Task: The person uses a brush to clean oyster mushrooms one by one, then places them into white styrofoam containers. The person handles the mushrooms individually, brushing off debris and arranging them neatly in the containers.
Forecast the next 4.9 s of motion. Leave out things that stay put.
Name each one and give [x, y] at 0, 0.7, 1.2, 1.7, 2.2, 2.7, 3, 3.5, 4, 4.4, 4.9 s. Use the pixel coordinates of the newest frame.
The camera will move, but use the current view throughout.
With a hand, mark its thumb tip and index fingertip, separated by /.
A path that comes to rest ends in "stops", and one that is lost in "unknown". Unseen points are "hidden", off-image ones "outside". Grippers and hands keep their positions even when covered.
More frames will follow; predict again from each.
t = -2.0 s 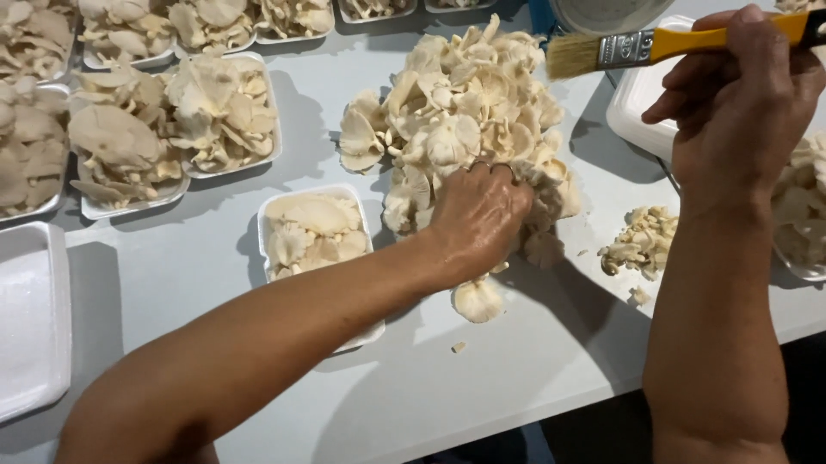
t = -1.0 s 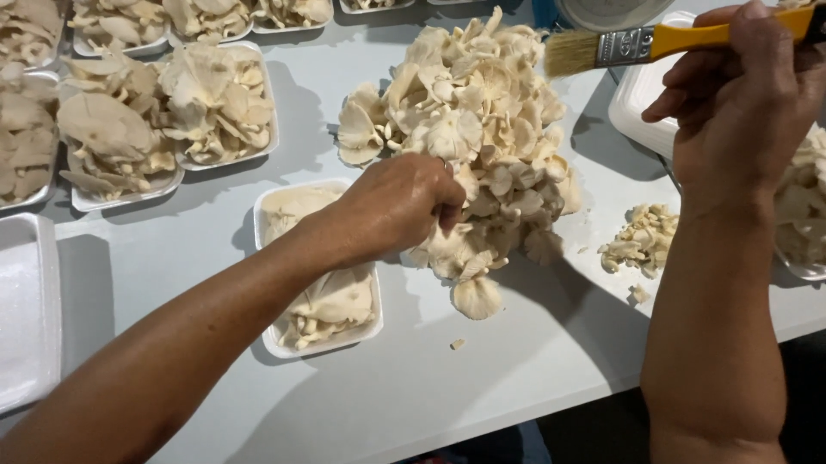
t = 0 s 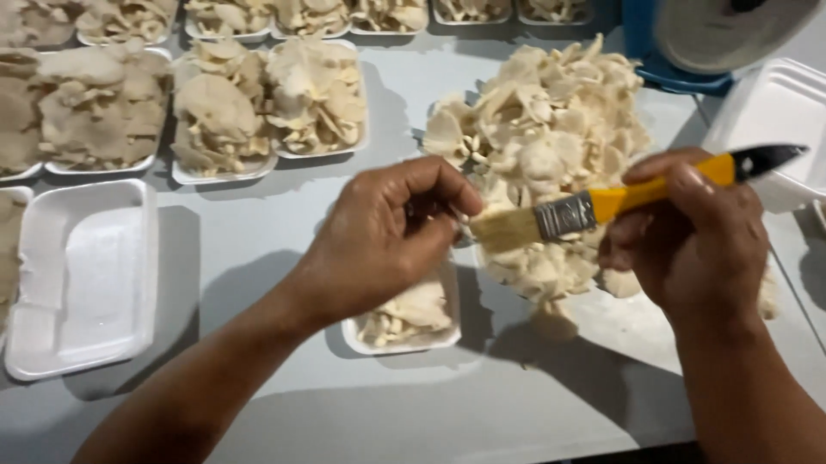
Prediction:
yellow-handled paintbrush: [632, 197] [620, 194] [652, 175] [600, 190] [598, 203] [578, 207] [618, 193] [585, 213] [621, 233] [608, 231] [625, 227]
small oyster mushroom cluster: [488, 224] [457, 230] [435, 197] [441, 197] [442, 205] [437, 200] [433, 192] [434, 196] [443, 217] [436, 250] [440, 221]
left hand: [448, 229]/[473, 221] [437, 227]/[451, 223] [420, 186]/[417, 173] [435, 204]/[426, 132] [429, 190]/[438, 144] [421, 185]/[444, 135] [406, 173]/[425, 126] [419, 175]/[438, 140] [424, 202]/[451, 150] [409, 258]/[477, 195] [414, 227]/[457, 173]
right hand: [675, 172]/[630, 177] [662, 173]/[623, 181] [691, 162]/[673, 158] [638, 185]/[620, 180] [644, 196]/[623, 193] [622, 216]/[596, 199] [660, 193]/[639, 185] [625, 219]/[602, 208] [671, 223]/[652, 221] [658, 223]/[633, 218] [672, 231]/[657, 215]

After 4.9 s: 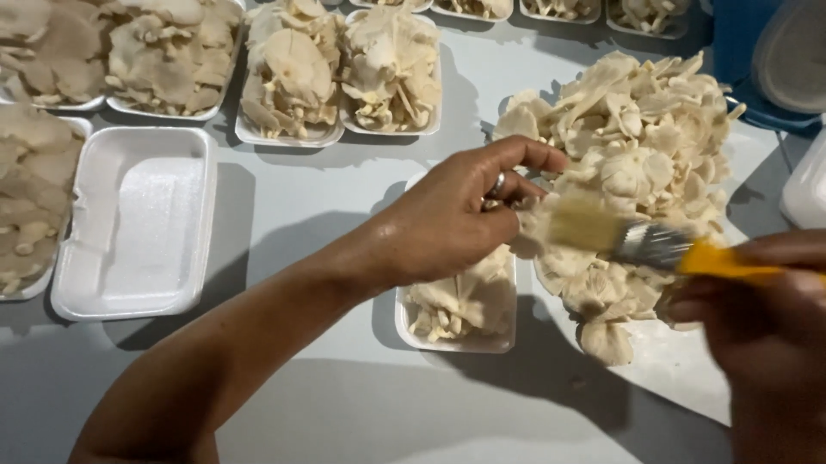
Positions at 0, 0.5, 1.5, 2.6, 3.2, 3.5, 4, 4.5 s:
yellow-handled paintbrush: [712, 260] [727, 241] [720, 225] [728, 223] [636, 252] [639, 251] [621, 248] [623, 242]
small oyster mushroom cluster: [537, 226] [528, 208] [499, 202] [499, 228] [483, 235] [471, 234] [466, 236] [450, 229]
left hand: [508, 228]/[563, 177] [495, 204]/[539, 156] [495, 161]/[538, 123] [478, 208]/[520, 207] [501, 204]/[531, 211] [477, 216]/[486, 236] [486, 229]/[464, 240] [452, 219]/[465, 195]
right hand: [774, 273]/[750, 253] [784, 254]/[755, 234] [785, 232]/[753, 221] [793, 233]/[757, 217] [655, 248]/[630, 238] [660, 246]/[633, 238] [636, 243]/[612, 237] [642, 238]/[619, 231]

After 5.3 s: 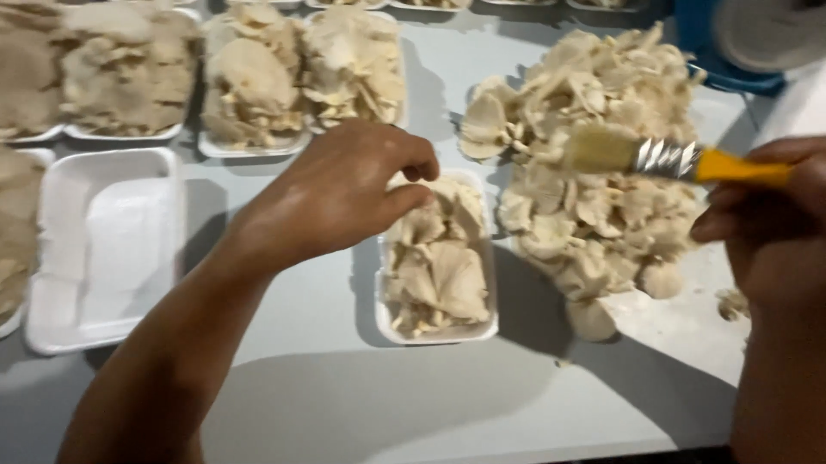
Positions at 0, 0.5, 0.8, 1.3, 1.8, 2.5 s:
yellow-handled paintbrush: [727, 168] outside outside outside outside [633, 183]
round cream oyster mushroom: [596, 144] [597, 150] [598, 153] [599, 157] [600, 159] [508, 146]
left hand: [431, 189]/[431, 182] [699, 159]/[653, 207] [642, 98]/[640, 125] [585, 112]/[618, 130] [581, 156]/[589, 153] [502, 172]/[522, 156]
right hand: [805, 166]/[768, 157] outside outside outside outside [684, 188]/[642, 170]

